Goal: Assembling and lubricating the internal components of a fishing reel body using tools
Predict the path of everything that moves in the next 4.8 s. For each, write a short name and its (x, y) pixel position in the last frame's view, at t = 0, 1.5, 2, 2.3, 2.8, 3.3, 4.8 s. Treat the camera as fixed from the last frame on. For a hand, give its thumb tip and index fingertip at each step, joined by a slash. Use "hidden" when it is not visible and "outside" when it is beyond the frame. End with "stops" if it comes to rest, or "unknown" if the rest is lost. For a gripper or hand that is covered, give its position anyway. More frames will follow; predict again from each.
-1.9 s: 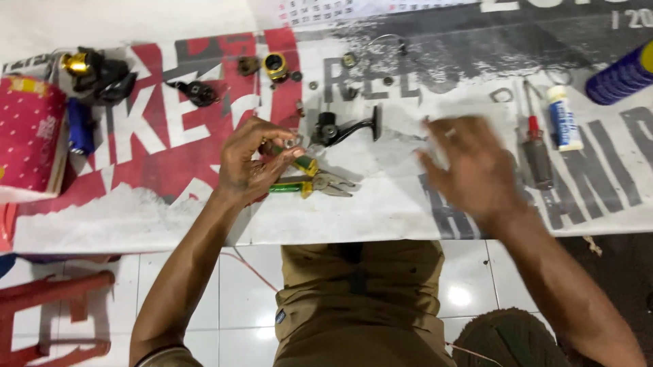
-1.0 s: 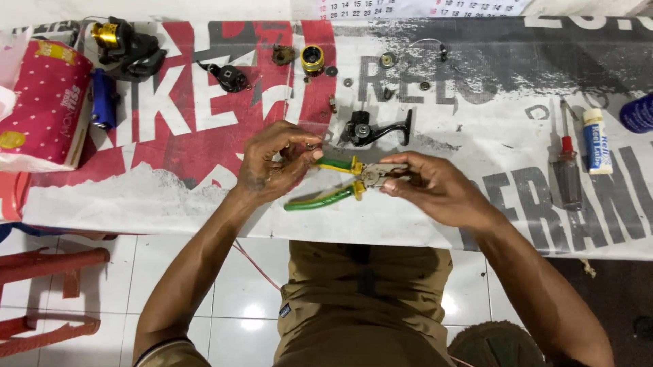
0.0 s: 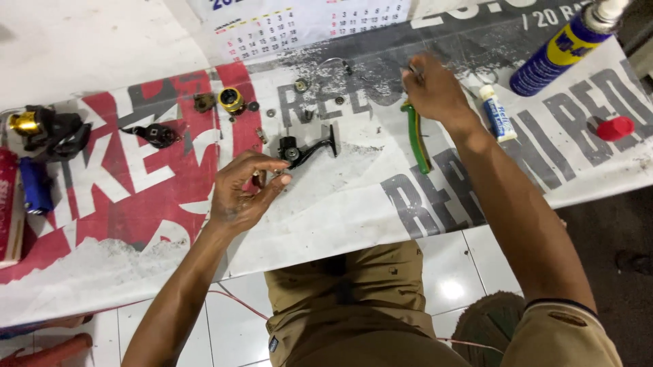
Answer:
green and yellow pliers: (417, 124) (402, 104) stops
small metal bearing: (285, 171) (292, 147) (292, 149) (293, 153) (283, 137) (282, 136) (293, 141)
crumpled tissue wad: hidden (258, 162) (262, 163) (264, 164) (252, 159) (248, 149) (259, 157)
left hand: (287, 177)/(284, 165) (288, 152)/(288, 140) (289, 150)/(288, 141) (290, 153)/(290, 143) (282, 138)/(286, 119) (268, 132)/(278, 120) (286, 146)/(285, 130)
right hand: (405, 69)/(406, 68) (294, 147)/(299, 152) (296, 147)/(299, 153) (301, 148)/(306, 154) (292, 136)/(289, 124) (288, 144)/(282, 125) (299, 142)/(299, 144)

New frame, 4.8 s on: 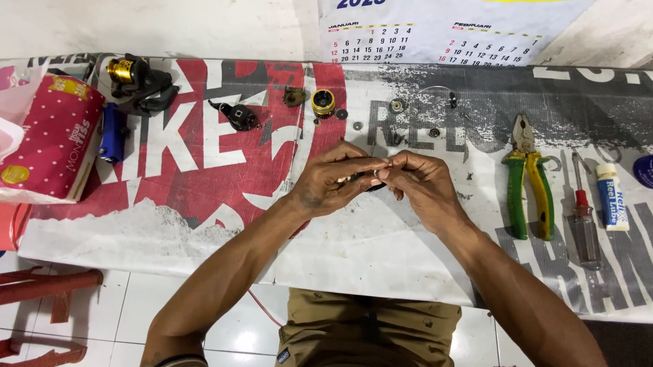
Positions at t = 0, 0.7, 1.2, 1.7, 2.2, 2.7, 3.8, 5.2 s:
small metal bearing: (381, 171) (386, 156) (385, 155) (385, 157) (387, 162) (382, 160) (386, 171) (385, 175)
left hand: (375, 175)/(383, 161) (370, 177)/(369, 125) (369, 177)/(363, 118) (368, 180)/(353, 110) (361, 178)/(344, 111) (376, 176)/(378, 138) (379, 179)/(389, 165) (375, 177)/(386, 171)
right hand: (383, 171)/(381, 173) (388, 161)/(395, 151) (396, 164)/(393, 142) (390, 162)/(389, 147) (391, 160)/(386, 146) (386, 165)/(379, 162) (388, 176)/(391, 181) (383, 179)/(385, 182)

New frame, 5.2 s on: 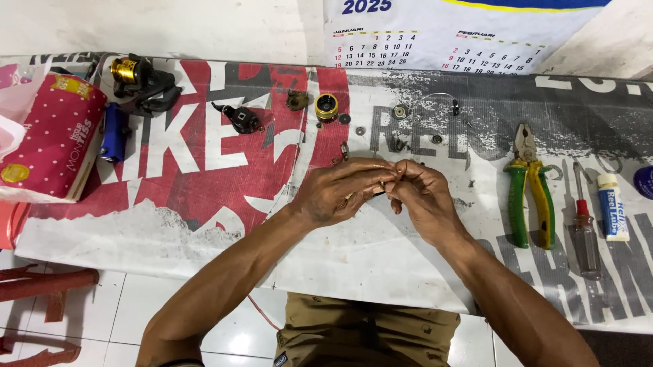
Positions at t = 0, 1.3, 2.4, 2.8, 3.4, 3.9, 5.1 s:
small metal bearing: (389, 181) (375, 166) (378, 167) (383, 173) (383, 179) (383, 179) (385, 187)
crumpled tissue wad: hidden (339, 181) (340, 180) (341, 180) (345, 182) (346, 184) (348, 194)
left hand: (379, 183)/(391, 178) (373, 164)/(382, 158) (376, 167)/(381, 162) (377, 171)/(381, 167) (381, 180)/(389, 153) (385, 184)/(388, 154) (379, 185)/(390, 175)
right hand: (386, 185)/(388, 188) (383, 174)/(392, 161) (384, 171)/(384, 156) (387, 177)/(390, 168) (386, 180)/(385, 171) (380, 182)/(380, 174) (388, 186)/(386, 187)

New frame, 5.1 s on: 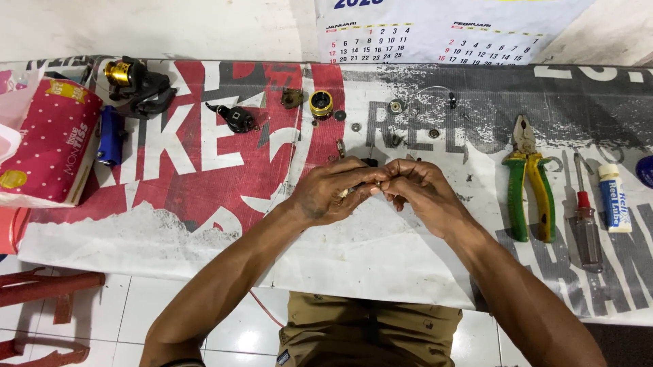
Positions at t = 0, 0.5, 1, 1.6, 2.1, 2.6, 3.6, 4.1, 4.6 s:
small metal bearing: (382, 185) (379, 178) (377, 168) hidden hidden hidden (381, 172) (380, 189) (390, 192)
crumpled tissue wad: (344, 193) (357, 177) (370, 163) (374, 169) (376, 165) (377, 175) (357, 189) (347, 195) (363, 206)
left hand: (375, 183)/(385, 172) (373, 177)/(385, 166) (373, 172)/(380, 134) (366, 166)/(381, 159) (374, 173)/(381, 157) (369, 170)/(382, 174) (350, 168)/(358, 180) (367, 182)/(381, 172) (369, 198)/(384, 184)
right hand: (385, 183)/(383, 185) (385, 178)/(379, 177) (384, 170)/(381, 164) (387, 181)/(384, 180) (393, 167)/(394, 163) (389, 168)/(386, 157) (383, 171)/(382, 169) (378, 183)/(377, 184) (391, 192)/(388, 195)

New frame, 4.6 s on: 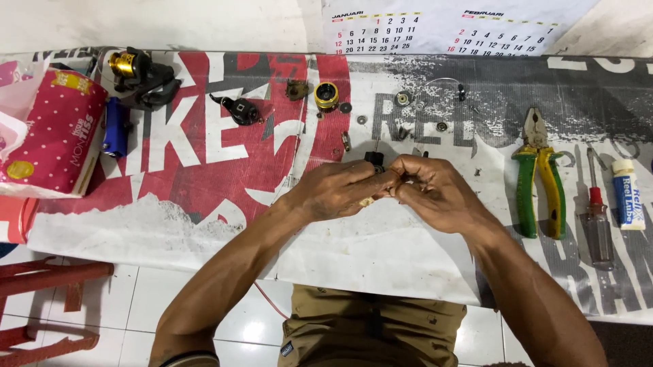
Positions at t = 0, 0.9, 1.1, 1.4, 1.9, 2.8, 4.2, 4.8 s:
small metal bearing: (394, 188) (385, 181) (387, 182) (387, 181) (385, 183) (567, 171) (464, 174) (458, 172)
crumpled tissue wad: (366, 202) (361, 195) (363, 197) (363, 193) (359, 191) (515, 169) (422, 171) (418, 169)
WD-40 spray can: outside outside outside outside outside outside (486, 184) (482, 186)
left hand: (372, 193)/(388, 179) (375, 181)/(384, 169) (372, 184)/(388, 168) (379, 183)/(387, 167) (376, 184)/(386, 171) (568, 183)/(575, 160) (469, 182)/(475, 161) (461, 181)/(465, 160)
right hand: (395, 188)/(392, 191) (387, 177)/(384, 178) (390, 179)/(386, 179) (388, 178)/(384, 179) (389, 179)/(384, 180) outside (497, 229)/(484, 163) (491, 223)/(478, 164)

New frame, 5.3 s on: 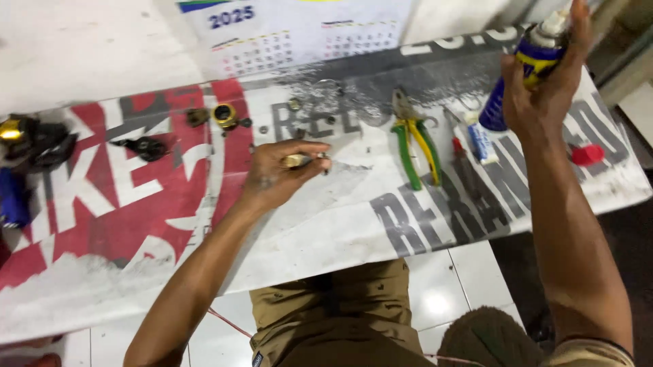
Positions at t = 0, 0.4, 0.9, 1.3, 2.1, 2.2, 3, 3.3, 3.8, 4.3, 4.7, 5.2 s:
small metal bearing: (322, 156) (356, 156) (371, 163) (312, 164) (308, 165) (308, 164) (305, 166) (304, 165) (308, 162) (302, 153) (301, 157) (312, 156)
crumpled tissue wad: (294, 160) (325, 160) (334, 171) (281, 174) (282, 180) (281, 181) (277, 178) (274, 182) (284, 180) (264, 169) (267, 166) (273, 181)
WD-40 spray can: (524, 73) (521, 88) (502, 103) stops
left hand: (329, 166)/(328, 150) (361, 163)/(361, 148) (372, 166)/(376, 149) (314, 169)/(312, 160) (303, 165)/(307, 151) (300, 166)/(305, 159) (297, 164)/(299, 156) (296, 167)/(297, 157) (298, 163)/(305, 150) (299, 161)/(296, 149) (300, 158)/(297, 156) (299, 166)/(297, 151)
right hand: (512, 59)/(572, 14) (513, 71)/(587, 50) (374, 166)/(373, 161) (314, 166)/(322, 170) (304, 166)/(307, 170) (304, 167)/(307, 170) (311, 165)/(314, 169) (306, 165)/(311, 166) (312, 161)/(312, 162) (306, 158)/(311, 152) (303, 159)/(299, 148) (315, 159)/(316, 156)

